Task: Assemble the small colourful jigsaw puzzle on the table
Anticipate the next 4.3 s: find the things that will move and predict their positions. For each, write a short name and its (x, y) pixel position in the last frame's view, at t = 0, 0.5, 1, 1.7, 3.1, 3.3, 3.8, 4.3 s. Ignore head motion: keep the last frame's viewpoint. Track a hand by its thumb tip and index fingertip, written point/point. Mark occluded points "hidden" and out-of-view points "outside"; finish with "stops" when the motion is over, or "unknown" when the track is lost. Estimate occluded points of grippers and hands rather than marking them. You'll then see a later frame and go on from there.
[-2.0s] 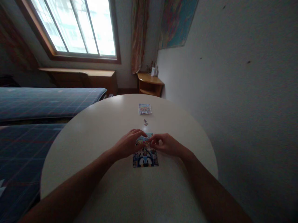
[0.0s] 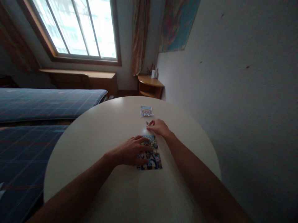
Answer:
small jigsaw piece: (148, 126) (151, 125) (158, 146) (158, 151) (157, 153) hidden hidden hidden
left hand: (147, 163)/(155, 152) (143, 144)/(147, 143) (151, 148)/(152, 144) (151, 157)/(154, 153) (151, 159)/(159, 153) (150, 158)/(156, 152) (139, 140)/(141, 140) (139, 137)/(139, 136)
right hand: (147, 128)/(150, 125) (151, 125)/(150, 126) (160, 147)/(158, 147) (159, 155)/(158, 152) (161, 157)/(157, 155) (163, 144)/(159, 143) (147, 127)/(146, 124) (152, 129)/(148, 128)

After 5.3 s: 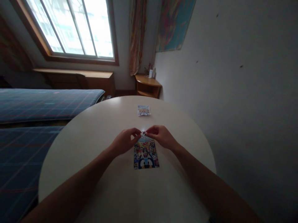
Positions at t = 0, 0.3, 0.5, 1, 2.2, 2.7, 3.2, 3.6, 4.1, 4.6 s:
small jigsaw piece: (144, 133) (144, 141) (141, 146) (138, 151) (138, 152) hidden hidden hidden hidden hidden
left hand: (141, 136)/(141, 134) (144, 142)/(143, 142) (140, 148)/(139, 150) (136, 157)/(140, 143) (135, 157)/(140, 143) (135, 157)/(139, 143) (134, 139)/(135, 129) (133, 137)/(134, 129) (131, 136)/(132, 128) (130, 137)/(131, 129)
right hand: (145, 135)/(146, 133) (146, 143)/(145, 141) (145, 148)/(143, 148) (143, 152)/(139, 153) (143, 155)/(139, 155) (147, 155)/(140, 151) (146, 160)/(138, 155) (152, 142)/(148, 134) (155, 135)/(155, 128) (142, 167)/(134, 151)

